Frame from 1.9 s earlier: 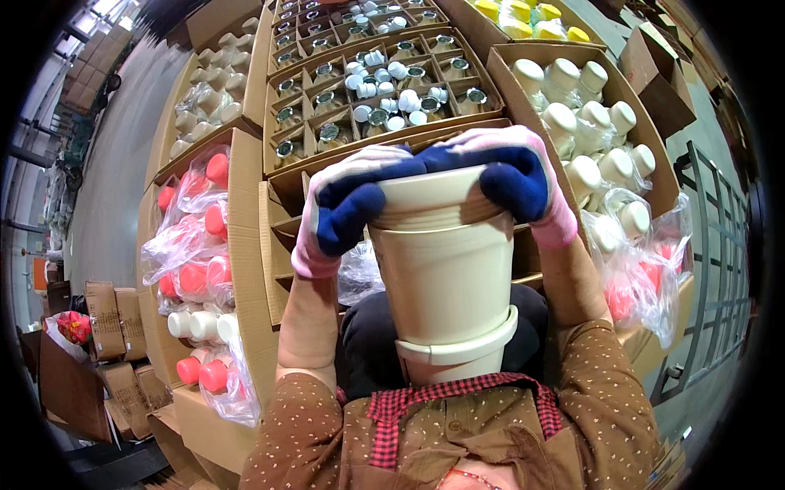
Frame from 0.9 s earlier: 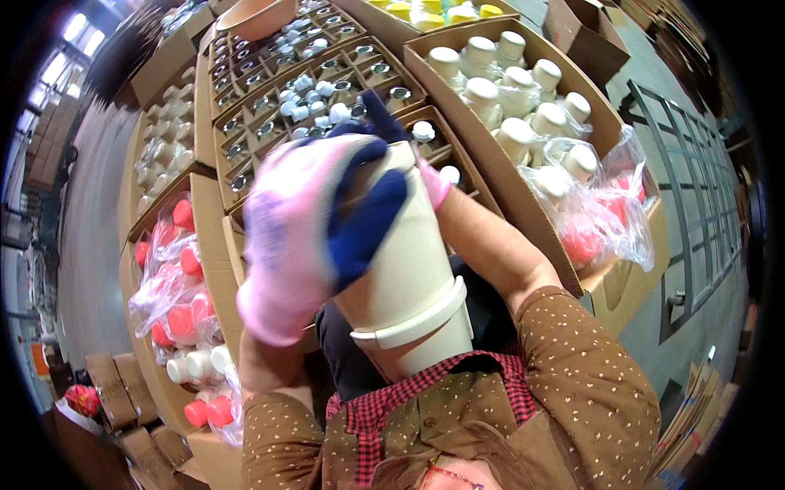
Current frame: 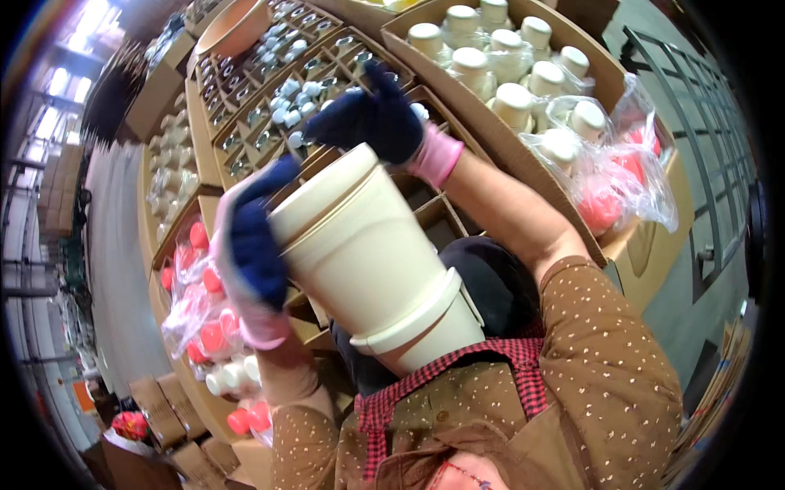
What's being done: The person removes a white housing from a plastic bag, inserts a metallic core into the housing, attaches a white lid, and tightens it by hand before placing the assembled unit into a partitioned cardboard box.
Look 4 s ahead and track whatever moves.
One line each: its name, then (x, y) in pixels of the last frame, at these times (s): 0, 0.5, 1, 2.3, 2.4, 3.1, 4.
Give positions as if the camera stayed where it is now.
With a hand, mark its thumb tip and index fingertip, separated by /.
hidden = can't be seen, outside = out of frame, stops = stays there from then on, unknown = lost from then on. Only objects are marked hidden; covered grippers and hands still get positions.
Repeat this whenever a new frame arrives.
cream thermos housing: (374, 269) (380, 281) (386, 276) (387, 291) (383, 287) (389, 276) (402, 268)
cream screw-on base lid: (321, 194) (344, 196) (354, 182) (354, 205) (348, 199) (362, 185) (362, 173)
clear plastic bag: (311, 293) (311, 293) (311, 293) (311, 293) (311, 293) (311, 293) (305, 224)
left hand: (247, 191)/(270, 173) (275, 217)/(291, 204) (270, 202)/(302, 181) (304, 228)/(322, 184) (275, 235)/(297, 203) (315, 210)/(324, 185) (281, 189)/(283, 183)
right hand: (375, 66)/(329, 84) (407, 94)/(345, 159) (404, 69)/(335, 140) (448, 88)/(356, 161) (448, 93)/(360, 159) (381, 92)/(325, 145) (275, 145)/(282, 136)

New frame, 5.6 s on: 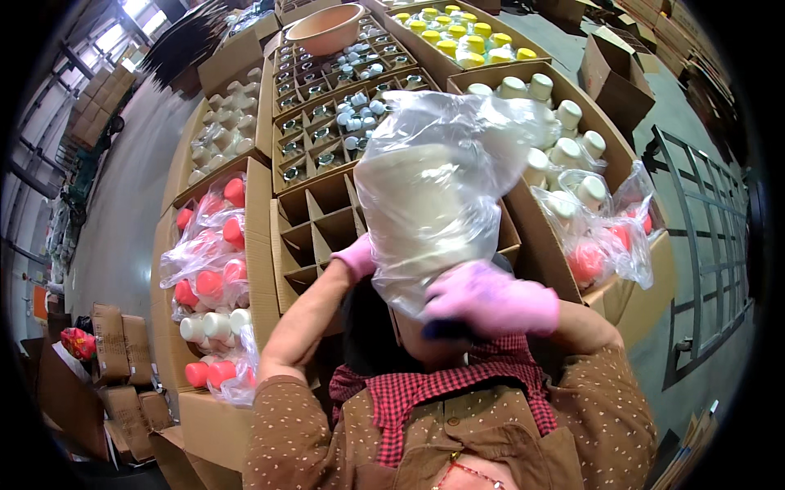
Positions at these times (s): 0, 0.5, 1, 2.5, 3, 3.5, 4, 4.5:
cream thermos housing: (429, 239) (452, 317) (557, 206) (617, 179) stops
cream screw-on base lid: (423, 165) (468, 257) hidden hidden hidden hidden hidden hidden
clear plastic bag: (439, 190) (462, 292) (545, 207) (622, 184) stops
cream thermos housing: (590, 148) (590, 148) (590, 148) (597, 159) (627, 122) (483, 239) (398, 283) (419, 261)
cream screw-on base lid: hidden hidden hidden hidden hidden (522, 136) (364, 186) (396, 183)
clear plastic bag: (589, 163) (589, 163) (589, 163) (589, 165) (632, 106) (499, 214) (364, 228) (371, 132)
left hand: (406, 251)/(416, 237) (442, 378)/(476, 318) (520, 109)/(512, 67) (433, 220)/(436, 225) (473, 206)/(485, 215) (427, 206)/(465, 201) (230, 76)/(245, 78) (350, 162)/(356, 152)
right hand: (442, 330)/(439, 316) (453, 402)/(451, 386) (592, 236)/(582, 220) (590, 164)/(591, 169) (613, 143)/(611, 152) (516, 345)/(498, 334) (418, 136)/(397, 123) (429, 150)/(405, 135)

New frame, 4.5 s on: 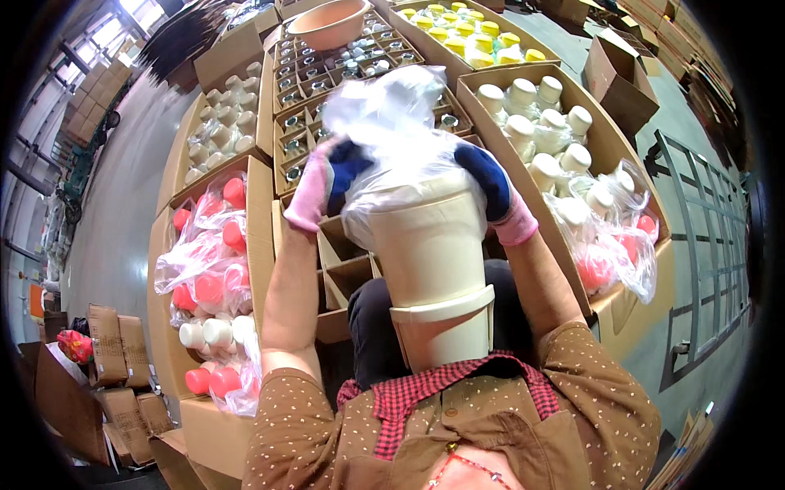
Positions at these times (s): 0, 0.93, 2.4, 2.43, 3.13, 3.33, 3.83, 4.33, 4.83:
cream thermos housing: (435, 269) (421, 227) (435, 238) (437, 237) (440, 248) stops
cream screw-on base lid: (417, 190) (415, 174) (416, 166) (418, 165) (425, 170) (444, 159) (396, 142) (391, 149) (419, 167)
clear plastic bag: (392, 135) (379, 237) stops
left hand: (367, 165)/(374, 155) (316, 152)/(388, 134) (385, 170)/(401, 156) (386, 171)/(403, 156) (352, 157)/(395, 140) (384, 146)/(411, 155) (391, 149)/(381, 137) (379, 153)/(369, 147) (408, 163)/(401, 154)
right hand: (456, 159)/(428, 139) (484, 147)/(428, 141) (448, 155)/(437, 158) (451, 156)/(438, 156) (459, 146)/(438, 142) (477, 137)/(446, 145) (419, 164)/(414, 142) (402, 168)/(409, 134) (475, 194)/(478, 191)

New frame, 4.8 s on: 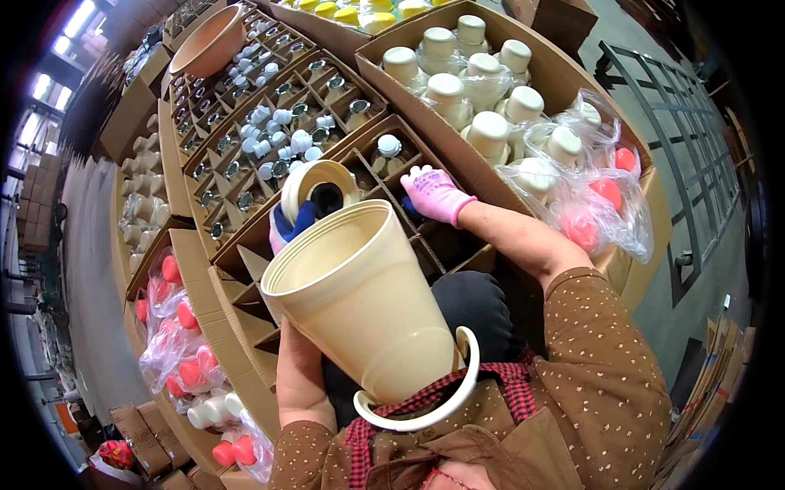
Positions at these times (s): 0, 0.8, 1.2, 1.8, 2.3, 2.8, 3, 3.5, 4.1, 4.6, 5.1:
cream thermos housing: (365, 312) (365, 312) (365, 312) (365, 312) (365, 312) (371, 318) (374, 316) (378, 325) (372, 336) (385, 333) (396, 337)
cream screw-on base lid: (320, 196) (304, 187) (274, 223) (244, 223) (276, 214) (323, 238) (331, 223) (327, 235) (310, 250) (331, 240) (305, 232)
shiny metallic core: (415, 206) (170, 162) (245, 170) (275, 229) (303, 277) hidden hidden hidden hidden hidden hidden
left hand: (303, 201)/(296, 188) (281, 176)/(287, 158) (250, 226)/(259, 214) (228, 235)/(207, 209) (230, 279)/(233, 190) (276, 263)/(283, 224) (302, 234)/(293, 213) (317, 262)/(313, 236) (218, 210)/(277, 175) (288, 281)/(273, 239) (376, 257)/(361, 231)
right hand: (406, 184)/(409, 178) (335, 40)/(349, 47) (306, 106)/(287, 81) (320, 240)/(315, 224) (318, 155)/(288, 150) (383, 181)/(329, 190) (376, 98)/(321, 177) (363, 117)/(314, 198) (339, 229)/(288, 193) (367, 162)/(321, 147) (351, 179)/(329, 151)

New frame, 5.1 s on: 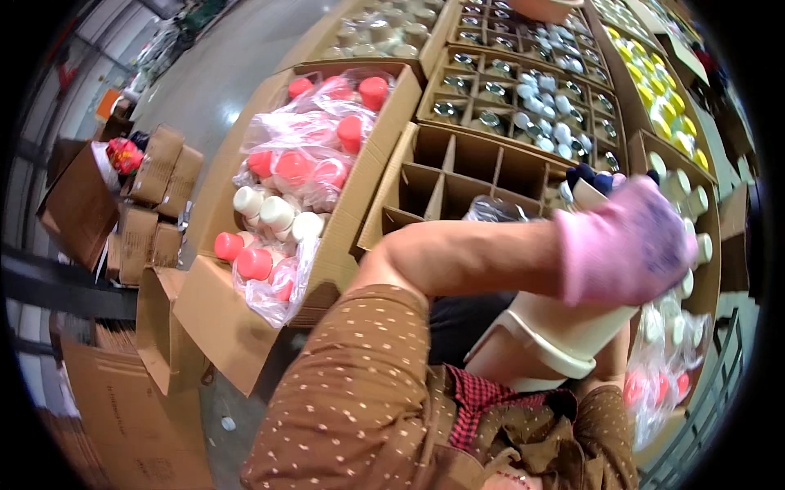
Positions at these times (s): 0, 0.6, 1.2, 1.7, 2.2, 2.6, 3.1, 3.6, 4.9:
cream thermos housing: (558, 316) (560, 303) (559, 305) (567, 290) (566, 297) (571, 299) (568, 303) (572, 305) (564, 317)
cream screw-on base lid: (597, 202) (595, 225) (603, 233) (600, 215) (604, 228) (609, 229) (611, 240) stops
left hand: (649, 264)/(656, 245) (584, 156)/(614, 199) (589, 174)/(600, 193) (620, 201)/(622, 188) (613, 201)/(613, 203) (606, 202)/(611, 191) (619, 224)/(628, 218) (611, 202)/(615, 206) (644, 257)/(655, 232)
right hand: (640, 212)/(632, 181) (626, 227)/(617, 212) (632, 230)/(619, 219) (672, 198)/(653, 213) (674, 224)/(614, 206) (680, 231)/(629, 217) (674, 238)/(610, 203) (685, 237)/(635, 227) (668, 230)/(633, 198)

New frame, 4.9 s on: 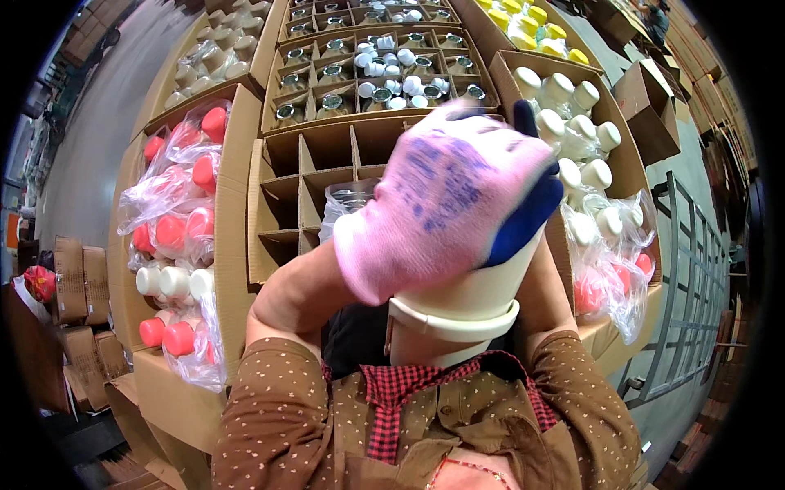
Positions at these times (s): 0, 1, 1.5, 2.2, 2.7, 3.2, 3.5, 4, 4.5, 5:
cream thermos housing: (464, 284) (469, 257) (469, 257) (476, 264) (491, 278) (474, 380) (490, 346) (674, 175) (629, 163) (613, 178)
cream screw-on base lid: (491, 178) (484, 165) (484, 165) (510, 157) (534, 170) (503, 317) (514, 273) hidden hidden hidden
clear plastic bag: (348, 206) (350, 155) (412, 120) (525, 138) (505, 228) (482, 335) (493, 309) (664, 191) (632, 159) (610, 174)
left hand: (530, 188)/(536, 151) (340, 84)/(346, 85) (379, 133)/(362, 98) (415, 240)/(436, 235) (385, 317)/(423, 312) (425, 408)/(477, 366) (487, 305)/(504, 295) (707, 153)/(719, 111) (454, 202)/(457, 198) (458, 242)/(467, 231)
right hand: (559, 140)/(500, 123) (506, 65)/(466, 79) (473, 116)/(469, 119) (477, 302)/(484, 292) (493, 372)/(495, 366) (452, 433)/(452, 434) (542, 392)/(576, 315) (679, 236)/(683, 219) (618, 174)/(626, 175) (574, 195)/(569, 198)

